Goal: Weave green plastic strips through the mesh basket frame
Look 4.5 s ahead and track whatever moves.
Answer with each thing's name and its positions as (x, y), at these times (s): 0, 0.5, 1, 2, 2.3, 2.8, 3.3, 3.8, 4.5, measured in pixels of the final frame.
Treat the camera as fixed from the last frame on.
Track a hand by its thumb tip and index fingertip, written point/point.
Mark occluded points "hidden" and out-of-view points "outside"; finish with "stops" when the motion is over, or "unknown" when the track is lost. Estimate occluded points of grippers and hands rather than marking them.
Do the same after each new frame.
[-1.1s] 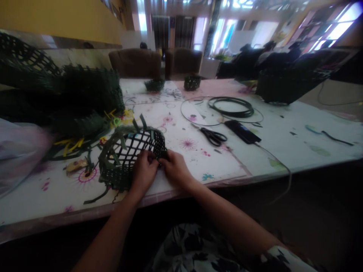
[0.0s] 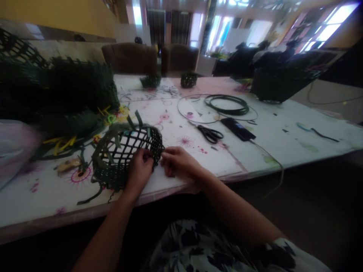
small green woven basket with loose strip ends: (126, 154) (125, 154) (141, 136) (142, 133) (139, 132) (143, 132) (147, 142) (154, 131) (156, 132)
left hand: (149, 159)/(151, 155) (149, 158)/(151, 155) (143, 148)/(146, 149) (150, 148)/(146, 147) (139, 148)/(137, 146) (144, 144)/(143, 149) (131, 155)/(133, 164) (139, 153)/(140, 153) (144, 155)/(142, 157)
right hand: (159, 156)/(161, 161) (155, 158)/(158, 161) (176, 153)/(174, 154) (178, 155)/(176, 158) (178, 156)/(176, 159) (180, 146)/(177, 145) (171, 116)/(162, 126) (165, 142)/(164, 106) (168, 147)/(169, 113)

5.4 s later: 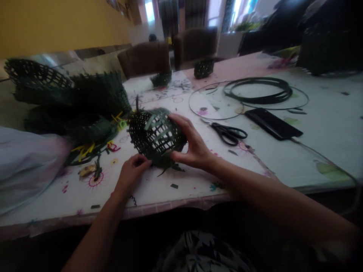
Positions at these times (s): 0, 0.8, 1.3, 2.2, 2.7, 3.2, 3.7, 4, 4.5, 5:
left hand: (151, 161)/(148, 163) (148, 164)/(141, 166) (147, 163)/(140, 166) (145, 162)/(139, 165) (147, 161)/(144, 164) (147, 162)/(146, 160) (147, 162)/(145, 164) (146, 161)/(145, 162) (146, 162)/(143, 165) (147, 161)/(145, 162)
right hand: (172, 151)/(167, 117) (174, 152)/(170, 118) (170, 158)/(170, 122) (173, 152)/(175, 116) (167, 160)/(168, 125) (169, 158)/(167, 124) (167, 159)/(166, 125) (167, 159)/(166, 127) (166, 159)/(166, 125) (164, 160)/(164, 125)

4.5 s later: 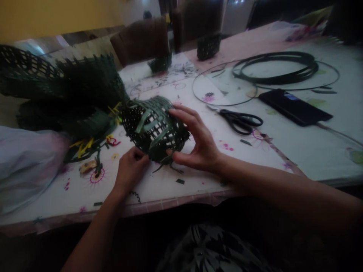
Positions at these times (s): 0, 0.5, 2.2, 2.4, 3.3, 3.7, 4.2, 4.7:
left hand: (148, 156)/(144, 159) (149, 156)/(147, 156) (154, 149)/(153, 144) unknown
right hand: (170, 153)/(167, 112) (168, 155)/(165, 112) (168, 157)/(164, 117) (172, 152)/(167, 114) (175, 149)/(169, 111) (176, 145)/(171, 111) stops

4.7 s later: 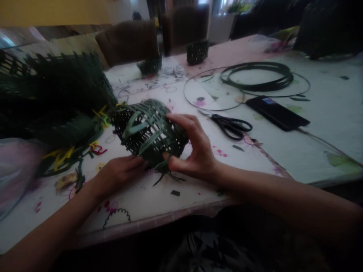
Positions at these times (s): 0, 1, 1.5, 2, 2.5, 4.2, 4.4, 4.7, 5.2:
left hand: (142, 166)/(149, 162) (141, 166)/(149, 167) (146, 164)/(147, 165) (145, 161)/(146, 162) (144, 160)/(147, 162) (143, 164)/(146, 163) (144, 163)/(144, 161) (146, 164)/(145, 162) (144, 158)/(145, 161)
right hand: (169, 156)/(165, 117) (167, 161)/(161, 122) (167, 163)/(160, 123) (167, 164)/(159, 126) (168, 161)/(158, 125) (170, 152)/(164, 115) unknown

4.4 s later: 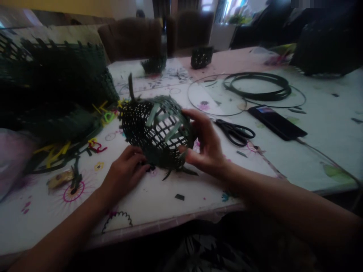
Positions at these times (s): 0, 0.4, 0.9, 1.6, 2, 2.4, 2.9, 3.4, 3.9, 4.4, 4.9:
small green woven basket with loose strip ends: (158, 132) (155, 134) (161, 129) (163, 139) (161, 142) (156, 143) (162, 141) stops
black-handled scissors: (231, 131) (231, 131) (231, 131) (230, 129) (227, 126) (233, 114) (198, 165) (185, 169) (184, 172) (182, 173) (180, 169)
left hand: (147, 164)/(147, 162) (149, 165)/(148, 163) (150, 159)/(149, 162) (141, 149)/(144, 153) (137, 151)/(137, 149) (135, 152)/(135, 152) (148, 164)/(151, 162) (149, 166)/(153, 163) (148, 164)/(153, 159) (148, 165)/(153, 162) (149, 164)/(154, 158)

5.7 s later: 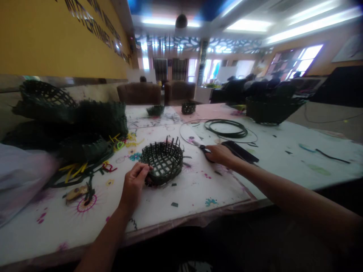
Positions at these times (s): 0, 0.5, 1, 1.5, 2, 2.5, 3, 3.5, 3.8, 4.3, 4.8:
small green woven basket with loose strip ends: (162, 162) (167, 158) (169, 154) (167, 155) (167, 155) (167, 155) (167, 155) (167, 154) (168, 153) (178, 154) (178, 153)
left hand: (149, 167)/(151, 170) (152, 171)/(154, 174) (154, 171)/(152, 174) (152, 173)/(149, 175) (152, 174)/(148, 176) (151, 172)/(149, 175) (151, 173)/(147, 175) (154, 171)/(150, 171) (157, 170)/(152, 172) unknown
right hand: (208, 154)/(207, 151) (183, 146)/(177, 145) (181, 160)/(183, 137) (180, 163)/(183, 140) (181, 161)/(184, 140) (180, 162)/(183, 141) (180, 164)/(184, 142) (182, 161)/(186, 141) stops

